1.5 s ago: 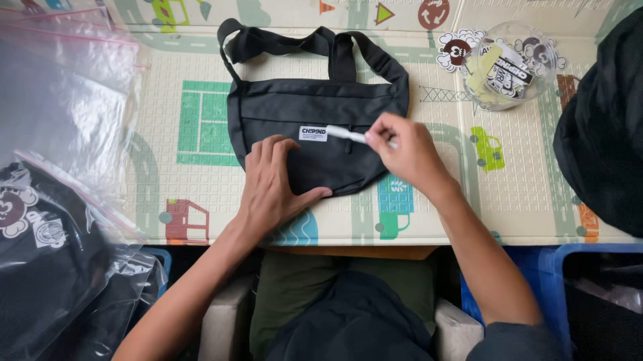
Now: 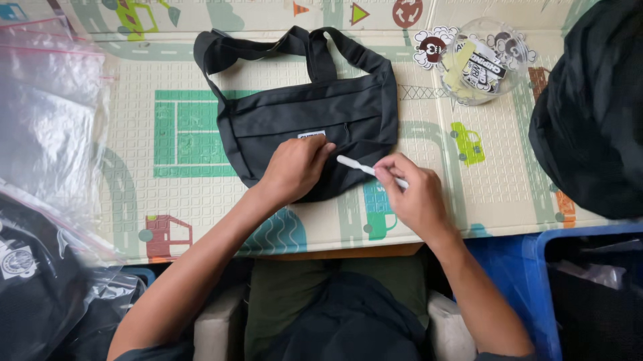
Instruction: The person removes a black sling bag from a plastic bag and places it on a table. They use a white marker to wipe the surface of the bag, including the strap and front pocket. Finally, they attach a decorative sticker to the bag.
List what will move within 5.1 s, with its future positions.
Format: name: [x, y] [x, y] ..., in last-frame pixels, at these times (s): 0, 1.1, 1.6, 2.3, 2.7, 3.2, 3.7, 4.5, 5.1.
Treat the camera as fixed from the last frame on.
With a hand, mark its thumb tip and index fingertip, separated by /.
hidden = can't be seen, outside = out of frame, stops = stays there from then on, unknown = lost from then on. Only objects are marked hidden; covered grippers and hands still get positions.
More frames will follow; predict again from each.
black sling bag: [309, 135] [318, 130] [334, 124] [300, 107] [304, 101] [310, 112] [311, 110] [312, 107] [231, 97]
white toothbrush: [370, 170] [362, 167] [417, 134] [364, 112] [372, 115] [403, 134] [402, 156] [397, 133] [303, 105]
left hand: [331, 147]/[323, 156] [302, 161]/[303, 164] [320, 176]/[328, 149] [310, 186]/[299, 185] [297, 168]/[297, 173] [336, 177]/[314, 174] [360, 152]/[349, 156] [359, 166]/[355, 156] [226, 171]/[207, 167]
right hand: [381, 166]/[383, 164] [368, 174]/[371, 173] [427, 137]/[427, 138] [367, 121]/[369, 113] [376, 124]/[376, 131] [416, 133]/[414, 141] [407, 157]/[405, 164] [398, 138]/[403, 136] [308, 121]/[313, 117]

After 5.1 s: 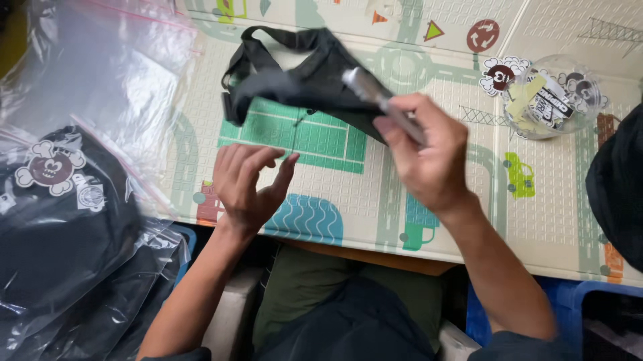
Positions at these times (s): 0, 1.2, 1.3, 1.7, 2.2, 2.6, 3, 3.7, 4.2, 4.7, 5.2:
black sling bag: [321, 85] [382, 143] [379, 148] [381, 150] [378, 151] [384, 142] [379, 148] [389, 141] [386, 141] [388, 142] [390, 147]
white toothbrush: [384, 104] [338, 176] [378, 137] [363, 132] [437, 79] [339, 178] [387, 129] [360, 197] [390, 210] [415, 153] [465, 102]
left hand: [298, 151]/[284, 144] [303, 160]/[304, 153] [304, 161]/[301, 157] [303, 161]/[305, 157] [303, 160]/[306, 154] [304, 161]/[306, 154] [306, 160]/[308, 154] [314, 176]/[320, 173] [322, 184]/[318, 190] [330, 194]/[328, 196] [347, 201]/[344, 190]
right hand: [385, 119]/[390, 117] [351, 169]/[353, 165] [387, 141]/[389, 140] [376, 132]/[378, 128] [432, 92]/[438, 91] [349, 176]/[353, 176] [393, 137]/[398, 137] [371, 193]/[373, 197] [400, 210]/[399, 212] [426, 160]/[431, 158] [473, 109]/[478, 107]

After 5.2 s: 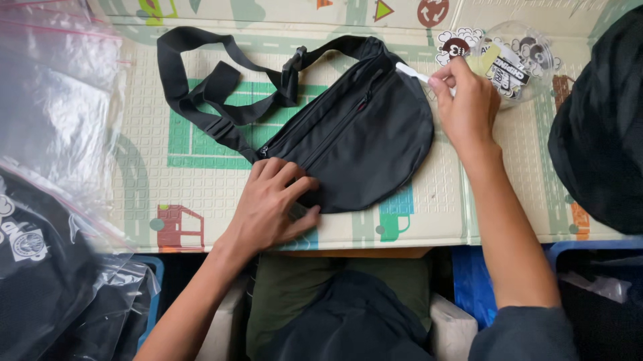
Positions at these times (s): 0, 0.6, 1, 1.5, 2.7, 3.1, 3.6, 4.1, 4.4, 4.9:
black sling bag: [352, 138] [339, 122] [328, 121] [300, 131] [273, 142] [271, 143] [344, 110] [353, 92] [356, 99] [357, 101]
white toothbrush: [424, 78] [461, 131] [454, 123] [435, 89] [363, 179] [371, 154] [471, 101] [383, 157] [397, 131] [449, 122]
left hand: [315, 202]/[310, 191] [295, 189]/[292, 183] [308, 191]/[303, 192] [313, 197]/[314, 196] [326, 176]/[320, 182] [318, 174]/[317, 182] [356, 133]/[367, 105] [300, 164]/[296, 158] [314, 162]/[314, 169] [310, 165]/[309, 171]
right hand: [433, 84]/[438, 82] [462, 140]/[466, 143] [452, 133]/[456, 133] [428, 105]/[431, 104] [373, 171]/[371, 168] [382, 148]/[382, 146] [478, 113]/[474, 112] [389, 160]/[385, 157] [405, 138]/[403, 135] [456, 125]/[454, 125]

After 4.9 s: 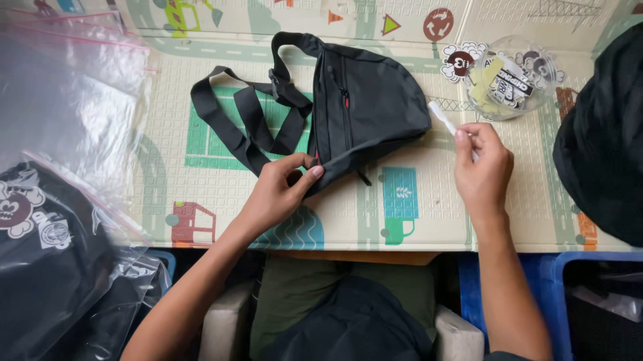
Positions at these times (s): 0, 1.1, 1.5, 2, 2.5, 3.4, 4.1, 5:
black sling bag: [364, 108] [365, 151] [366, 165] [327, 173] [295, 173] stops
white toothbrush: [453, 130] [458, 129] [460, 128] [430, 113] [477, 148] stops
left hand: [318, 167]/[317, 173] [243, 145]/[236, 118] [288, 156]/[264, 154] [251, 156]/[251, 129] [359, 144]/[363, 124] [397, 128]/[383, 123] stops

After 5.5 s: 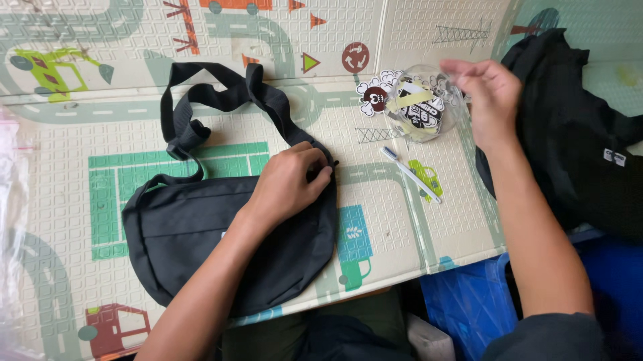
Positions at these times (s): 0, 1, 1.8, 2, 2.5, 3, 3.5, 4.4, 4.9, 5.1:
black sling bag: [229, 239] [241, 240] [249, 242] [245, 242] [245, 240] [245, 240] [244, 240] [246, 240] [240, 240] [241, 241]
small metal safety pin: hidden [318, 158] [319, 169] [318, 170] hidden hidden hidden [312, 151] [329, 152] [337, 152]
left hand: [326, 171]/[321, 174] [311, 182]/[309, 177] [307, 187]/[308, 181] [307, 183]/[307, 178] [309, 174]/[312, 173] [308, 174]/[308, 173] [305, 170]/[308, 165] [309, 157]/[304, 157] [325, 154]/[324, 153] [336, 164]/[329, 140]
right hand: [459, 81]/[460, 80] [324, 160]/[318, 156] [327, 169]/[321, 167] [324, 170]/[321, 167] [322, 170]/[318, 171] [318, 171]/[315, 175] [321, 164]/[315, 164] [323, 162]/[314, 150] [328, 157]/[327, 145] [338, 151]/[336, 147]

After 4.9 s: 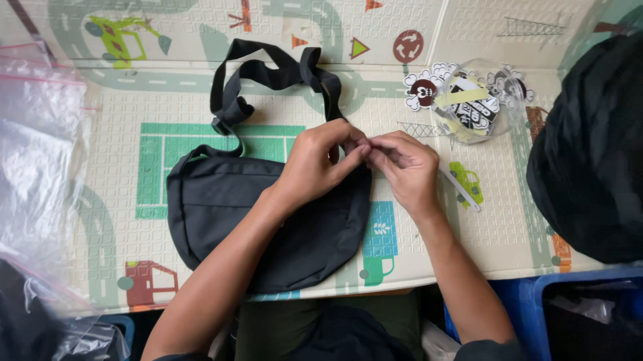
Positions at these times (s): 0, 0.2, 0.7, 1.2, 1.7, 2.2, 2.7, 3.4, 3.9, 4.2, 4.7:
skull and crossbones sticker tag: [423, 91] [423, 91] [423, 91] [423, 91] [425, 83] [402, 142] [395, 144] [387, 137] [377, 153] [377, 157] [377, 176]
clear plastic container of labels: [472, 101] [472, 101] [472, 101] [509, 91] [500, 97] stops
small metal safety pin: [368, 143] [376, 145] [382, 150] [379, 143] [375, 136] [374, 133] [375, 138] [369, 132] [371, 128] [373, 137] [364, 126]
left hand: [364, 146]/[363, 144] [374, 156]/[370, 131] [373, 154]/[371, 153] [373, 146]/[376, 145] [372, 137]/[375, 136] [369, 138]/[369, 132] [373, 141]/[372, 135] [366, 137]/[368, 132] [367, 137]/[369, 126] [373, 144]/[375, 134] [364, 132]/[364, 123]
right hand: [366, 149]/[367, 137] [377, 144]/[376, 140] [458, 108]/[449, 107] [445, 99]/[444, 89] [416, 89]/[417, 64] [396, 130]/[387, 113] [388, 132]/[380, 119] [373, 134]/[375, 125] [374, 127]/[376, 126] [373, 131]/[373, 131] [372, 160]/[370, 133]

